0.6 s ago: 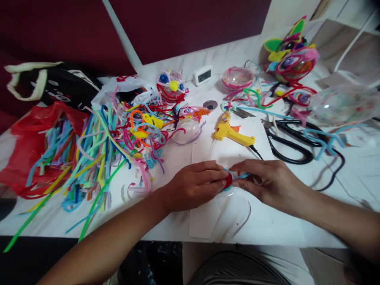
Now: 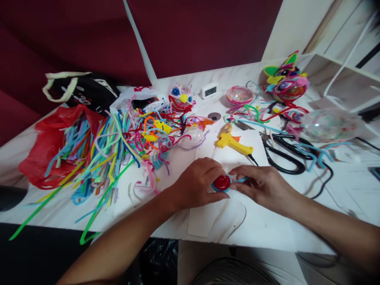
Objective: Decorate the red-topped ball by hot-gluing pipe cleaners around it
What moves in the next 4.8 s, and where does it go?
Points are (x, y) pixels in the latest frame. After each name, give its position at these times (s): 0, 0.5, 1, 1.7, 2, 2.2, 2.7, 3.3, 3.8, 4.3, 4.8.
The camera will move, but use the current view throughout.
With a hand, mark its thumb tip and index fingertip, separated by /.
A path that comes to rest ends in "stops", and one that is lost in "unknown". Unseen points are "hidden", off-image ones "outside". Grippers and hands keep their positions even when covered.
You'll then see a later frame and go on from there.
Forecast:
clear plastic ball with red top: (221, 184) (223, 182) (224, 182) (219, 180) (221, 181) (219, 178) (218, 179) (218, 176) (215, 180) (220, 181) (219, 180)
left hand: (232, 199)/(226, 178) (228, 194)/(228, 180) (224, 189)/(231, 181) (218, 190)/(227, 184) (219, 190)/(228, 185) (223, 198)/(225, 181) (220, 192)/(220, 169) (222, 195)/(222, 169) (217, 196)/(221, 174) (218, 195)/(225, 183) (210, 194)/(220, 190)
right hand: (232, 187)/(229, 177) (234, 182)/(230, 178) (233, 182)/(231, 179) (231, 182)/(228, 181) (230, 182)/(228, 179) (229, 182)/(227, 178) (230, 182)/(227, 177) (231, 181)/(228, 177) (228, 187)/(226, 184) stops

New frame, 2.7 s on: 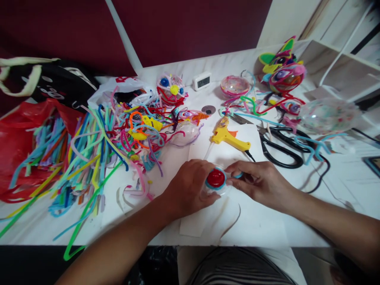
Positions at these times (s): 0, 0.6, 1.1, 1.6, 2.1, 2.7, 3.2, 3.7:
short light blue pipe cleaner: (226, 177) (227, 175) (223, 181) (224, 182) (224, 182) (223, 180) (226, 183) (226, 185)
left hand: (219, 193)/(217, 169) (220, 196)/(219, 169) (215, 198)/(219, 174) (216, 198)/(224, 184) (208, 196)/(218, 192) (211, 197)/(215, 192) (210, 197)/(215, 192) (209, 200)/(217, 193)
right hand: (229, 183)/(226, 176) (229, 181)/(227, 177) (227, 189)/(225, 185) (228, 189)/(224, 184) (229, 187)/(224, 183) (227, 187)/(227, 187) (240, 151)/(236, 142) (225, 146)/(221, 127)

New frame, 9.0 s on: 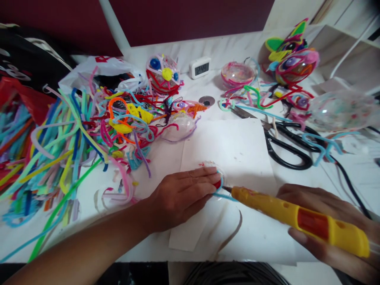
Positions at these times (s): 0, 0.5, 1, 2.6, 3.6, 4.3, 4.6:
yellow hot glue gun: (294, 218) (293, 219) (291, 221) (289, 198) hidden (276, 196) (273, 196)
left hand: (212, 200)/(223, 192) (212, 200)/(224, 192) (211, 200)/(224, 192) (209, 198)/(220, 195) (208, 200)/(221, 196) (208, 199)/(222, 197) (208, 200)/(221, 200)

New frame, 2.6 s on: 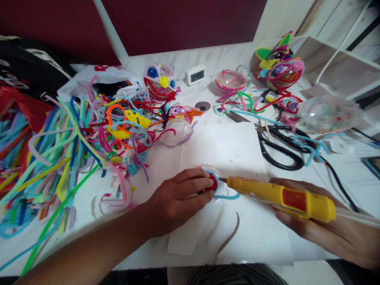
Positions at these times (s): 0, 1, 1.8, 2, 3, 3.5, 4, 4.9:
short light blue pipe cleaner: (223, 197) (225, 200) (224, 200) (223, 201) (226, 206) (226, 204) (219, 199) (219, 185)
yellow hot glue gun: (282, 198) hidden (272, 198) (269, 198) (244, 140) (227, 148) (218, 142) (218, 142)
left hand: (206, 201)/(217, 197) (206, 202)/(217, 198) (205, 202)/(218, 199) (205, 203)/(217, 202) (206, 208)/(218, 206) (204, 205)/(218, 205) (205, 206)/(218, 204) (207, 206)/(219, 203)

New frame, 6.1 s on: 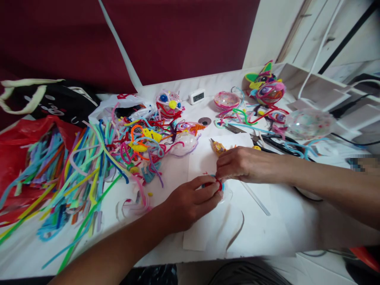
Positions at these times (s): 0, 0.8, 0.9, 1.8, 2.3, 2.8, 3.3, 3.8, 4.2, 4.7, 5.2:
clear plastic ball with red top: (218, 187) (213, 187) (215, 188) (213, 187) (211, 186) (209, 186) (210, 186) (210, 189) (210, 190) (212, 188) (213, 187)
left hand: (215, 206)/(225, 198) (214, 198)/(220, 196) (214, 198)/(219, 193) (218, 206)/(209, 175) (212, 207)/(211, 169) (216, 208)/(212, 177) (216, 208)/(216, 177) (213, 193)/(217, 186) stops
right hand: (221, 178)/(225, 186) (216, 181)/(215, 188) (217, 181)/(215, 187) (220, 181)/(216, 186) (224, 185)/(221, 187) (222, 188)/(220, 188) (218, 188)/(219, 186) (220, 189)/(220, 188) (222, 187)/(220, 186) (224, 184)/(222, 188) (222, 183)/(222, 186)

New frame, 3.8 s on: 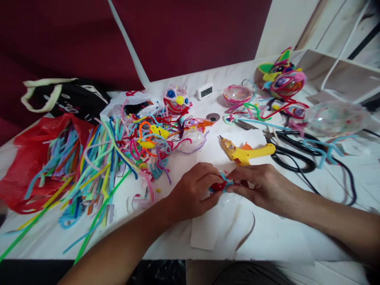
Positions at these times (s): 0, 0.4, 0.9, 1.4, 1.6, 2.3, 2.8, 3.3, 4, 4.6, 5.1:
left hand: (222, 192)/(227, 185) (221, 191)/(226, 186) (221, 191)/(226, 185) (221, 191)/(228, 187) (220, 190)/(229, 186) (221, 193)/(229, 187) (221, 193)/(228, 184) (227, 199)/(229, 187) (223, 203)/(226, 188) stops
right hand: (229, 188)/(230, 187) (232, 186)/(230, 184) (235, 183)/(232, 187) (231, 182)/(232, 185) (232, 181)/(228, 181) (232, 179)/(226, 179) (234, 178)/(224, 183) (233, 176)/(227, 183) (230, 181)/(229, 184) stops

